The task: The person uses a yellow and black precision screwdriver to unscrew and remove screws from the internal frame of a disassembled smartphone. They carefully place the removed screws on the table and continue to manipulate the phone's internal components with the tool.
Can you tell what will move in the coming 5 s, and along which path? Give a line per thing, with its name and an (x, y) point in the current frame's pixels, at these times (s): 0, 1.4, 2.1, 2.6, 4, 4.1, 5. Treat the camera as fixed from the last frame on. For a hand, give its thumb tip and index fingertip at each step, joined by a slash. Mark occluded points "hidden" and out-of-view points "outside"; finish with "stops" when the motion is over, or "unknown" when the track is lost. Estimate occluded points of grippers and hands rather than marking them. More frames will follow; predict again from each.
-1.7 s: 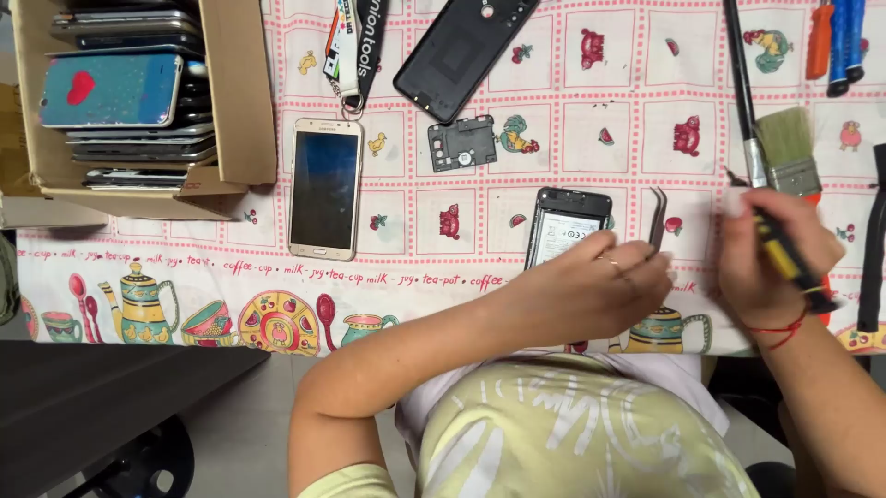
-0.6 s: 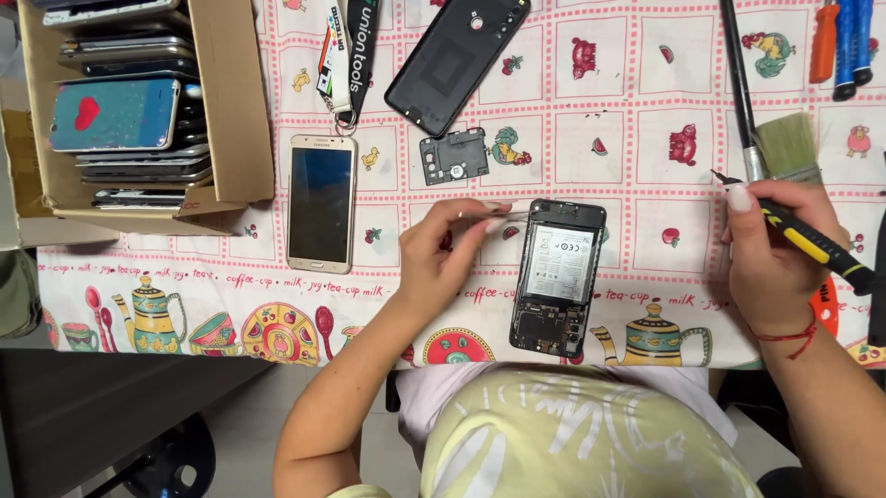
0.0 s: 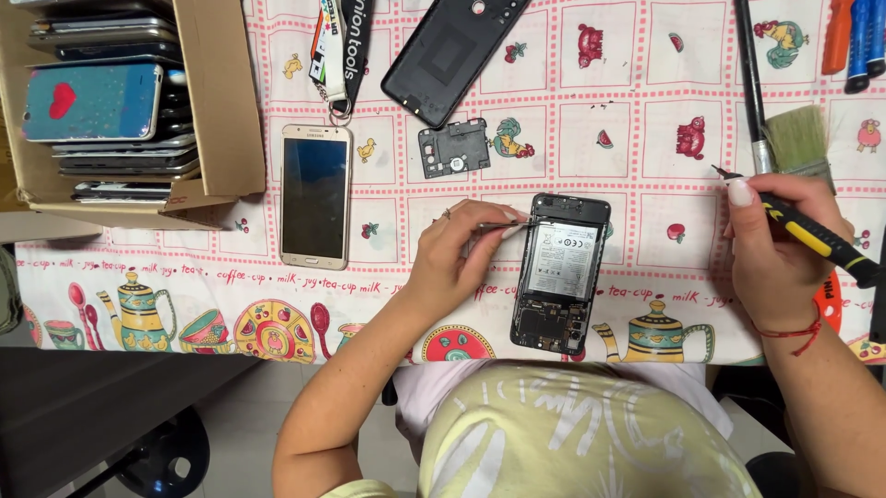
yellow and black precision screwdriver: (797, 227) (796, 228) (791, 227) (790, 228) (777, 226) stops
curved metal tweezers: (498, 225) (491, 206) (502, 226) (506, 229) (524, 261) (526, 264) (534, 277)
left hand: (499, 230)/(507, 221) (489, 214)/(488, 203) (501, 234)/(510, 222) (507, 238)/(509, 225) (533, 238)/(550, 245) (513, 241)/(550, 256) (535, 284)/(531, 292)
right hand: (744, 186)/(754, 185) (739, 186)/(750, 187) (732, 183)/(741, 187) (729, 184)/(739, 188) (719, 186)/(730, 190) stops

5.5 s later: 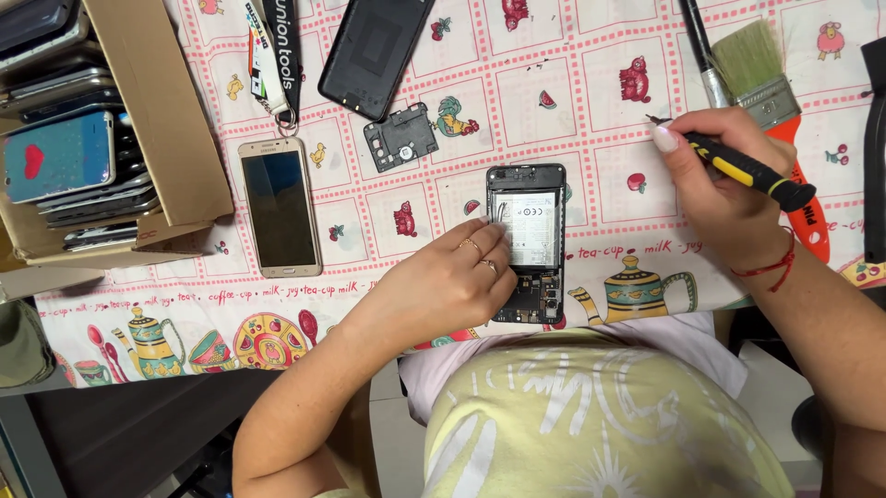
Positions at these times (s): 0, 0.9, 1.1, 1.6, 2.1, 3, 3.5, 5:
yellow and black precision screwdriver: (730, 162) (730, 162) (731, 162) (732, 162) (731, 161) (751, 145) (644, 120) (617, 133)
curved metal tweezers: (498, 230) (500, 228) (500, 228) (499, 228) (484, 263) (474, 174) (473, 170) (475, 164)
left hand: (501, 263)/(495, 273) (506, 268)/(495, 277) (504, 268)/(496, 276) (503, 271)/(495, 278) (485, 252)/(494, 249) (496, 183)/(492, 174) stops
right hand: (663, 130)/(674, 130) (663, 130)/(677, 132) (663, 130)/(677, 132) (665, 130)/(677, 132) (665, 130)/(677, 132) (675, 121)/(695, 116) (591, 132)/(586, 132) (568, 153)/(566, 152)

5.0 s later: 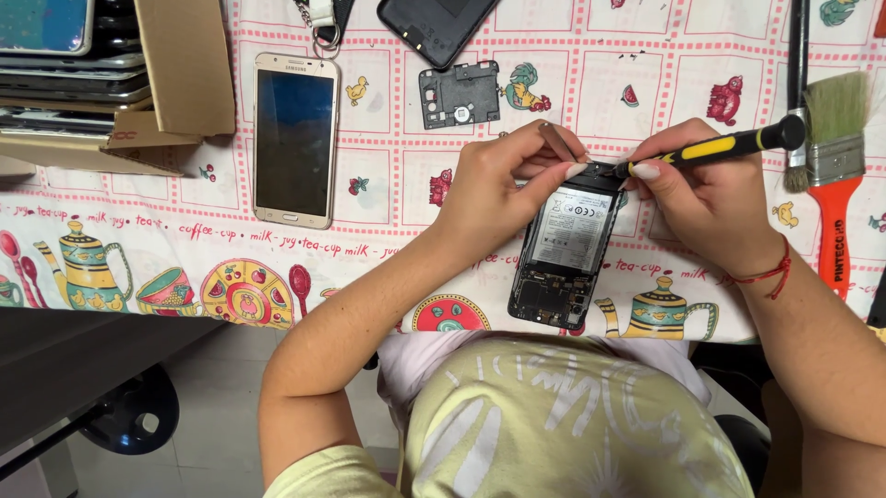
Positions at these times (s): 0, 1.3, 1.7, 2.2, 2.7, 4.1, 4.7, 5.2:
yellow and black precision screwdriver: (706, 149) (706, 148) (705, 150) (694, 160) (656, 158) (667, 163) (635, 174) (642, 164)
curved metal tweezers: (561, 145) (562, 144) (557, 137) (561, 143) (560, 144) hidden (521, 128) (521, 128)
left hand: (576, 168)/(577, 165) (575, 165)/(580, 165) (570, 160)/(573, 157) (573, 168)/(577, 162) (573, 168)/(578, 163) (532, 228)/(567, 152) (619, 196)/(618, 162) (618, 194)/(622, 164)
right hand: (646, 158)/(640, 156) (644, 157)/(637, 160) (643, 159)/(636, 160) (635, 170)/(630, 163) (605, 176)/(610, 163) (581, 162)/(656, 195) (598, 182)/(625, 190) (708, 214)/(639, 184)

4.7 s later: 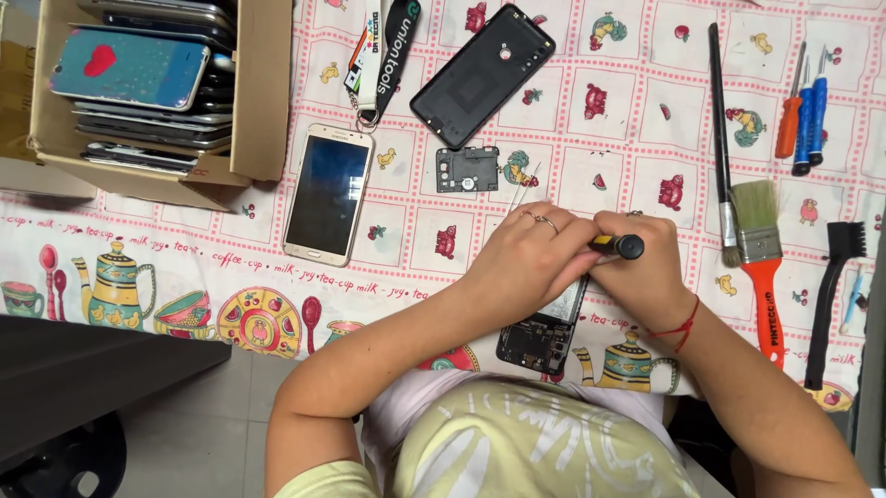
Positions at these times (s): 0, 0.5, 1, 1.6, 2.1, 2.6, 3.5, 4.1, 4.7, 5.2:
yellow and black precision screwdriver: (609, 243) (611, 229) (608, 237) (607, 230) (632, 235) (612, 234) (615, 241) (629, 228) (594, 247) (623, 235)
left hand: (595, 254)/(594, 228) (594, 253)/(597, 230) (587, 270)/(574, 241) (555, 220)/(551, 215) (552, 208)/(545, 207) (559, 270)/(569, 223) (573, 279)/(552, 236) (574, 288)/(556, 233) (574, 298)/(558, 236) (572, 295)/(558, 234)
right hand: (579, 248)/(601, 255) (662, 272)/(608, 243) (589, 245)/(649, 253) (588, 237)/(640, 233) (628, 238)/(624, 240) (591, 238)/(648, 239) (604, 251)/(652, 254) (602, 232)/(675, 230) (642, 237)/(639, 256) (621, 243)/(667, 256)

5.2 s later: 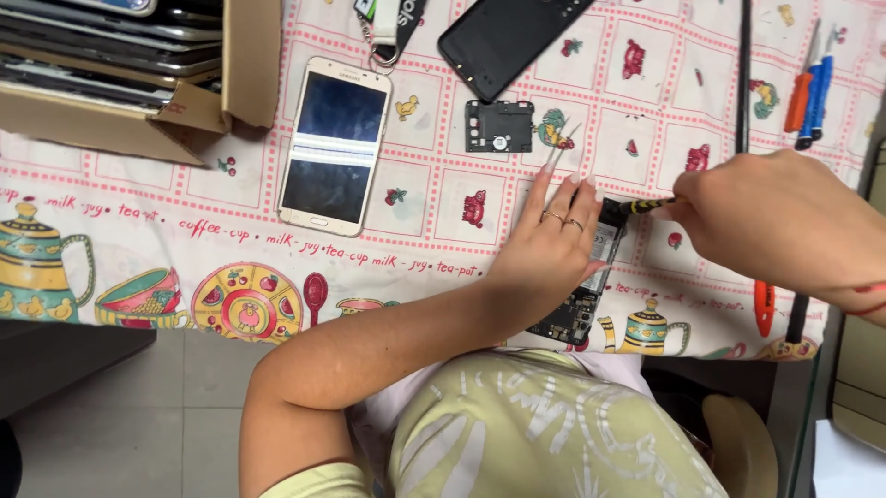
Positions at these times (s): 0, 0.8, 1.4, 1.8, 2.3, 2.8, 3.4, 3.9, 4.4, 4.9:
yellow and black precision screwdriver: (674, 202) (647, 203) (689, 204) (711, 234) (693, 241) (700, 237) (700, 238) (756, 231) (794, 201) (752, 121)
opened smartphone with exposed battery: (580, 271) (580, 270) (578, 271) (582, 268) (596, 262) stops
left hand: (607, 264)/(598, 199) (611, 264)/(598, 195) (609, 266)/(601, 196) (610, 266)/(600, 186) (629, 317)/(637, 200) (620, 309)/(622, 215) (612, 317)/(615, 189) (642, 258)/(638, 185) (696, 445)/(718, 442) (628, 403)/(646, 421)
right hand: (677, 210)/(716, 224) (669, 210)/(705, 236) (671, 198)/(720, 222) (705, 237)/(709, 239) (689, 237)/(688, 244) (697, 237)/(691, 243) (701, 240)/(695, 245) (777, 245)/(738, 281) (806, 206)/(814, 212) (796, 109)/(771, 118)

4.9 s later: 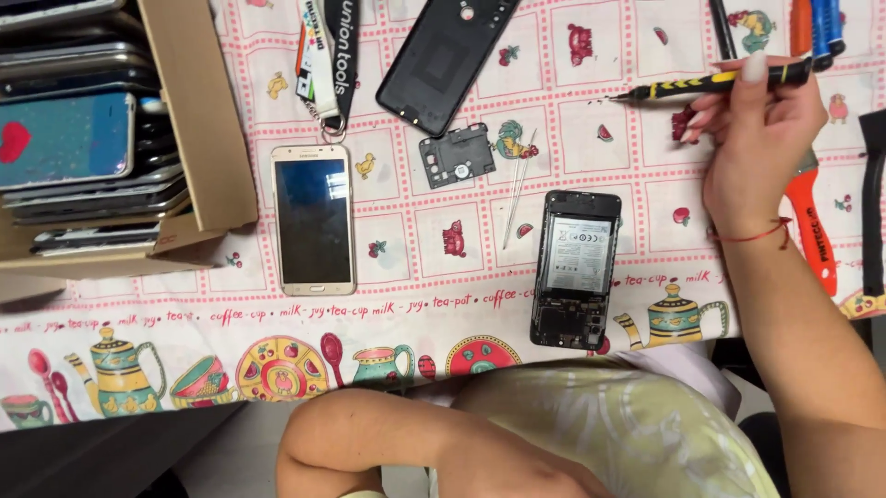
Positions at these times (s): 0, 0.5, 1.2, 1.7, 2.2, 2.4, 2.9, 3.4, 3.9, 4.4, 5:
yellow and black precision screwdriver: (714, 83) (691, 90) (692, 97) (686, 100) (679, 103) (679, 104) (680, 103) (681, 101) (686, 102) (714, 102) (765, 100)
curved metal tweezers: (516, 191) (516, 191) (516, 191) (516, 191) (516, 191) (516, 191) (516, 191) (516, 191) (516, 191) (523, 194) (554, 158)
left hand: (548, 469)/(597, 470) (513, 493)/outside (564, 481)/(607, 482) (630, 393)/(641, 383) (631, 398)/(641, 382) (630, 398)/(641, 381) (633, 396)/(641, 380) (631, 398)/(641, 379) (556, 233)/(539, 220) (529, 211)/(515, 181) (535, 171)/(541, 164)
right hand: (757, 60)/(738, 71) (724, 74)/(722, 82) (724, 78)/(720, 88) (713, 84)/(712, 91) (706, 85)/(699, 89) (707, 87)/(706, 88) (704, 86)/(703, 90) (708, 85)/(705, 87) (713, 87)/(713, 88) (744, 83)/(732, 90) (809, 80)/(787, 88)

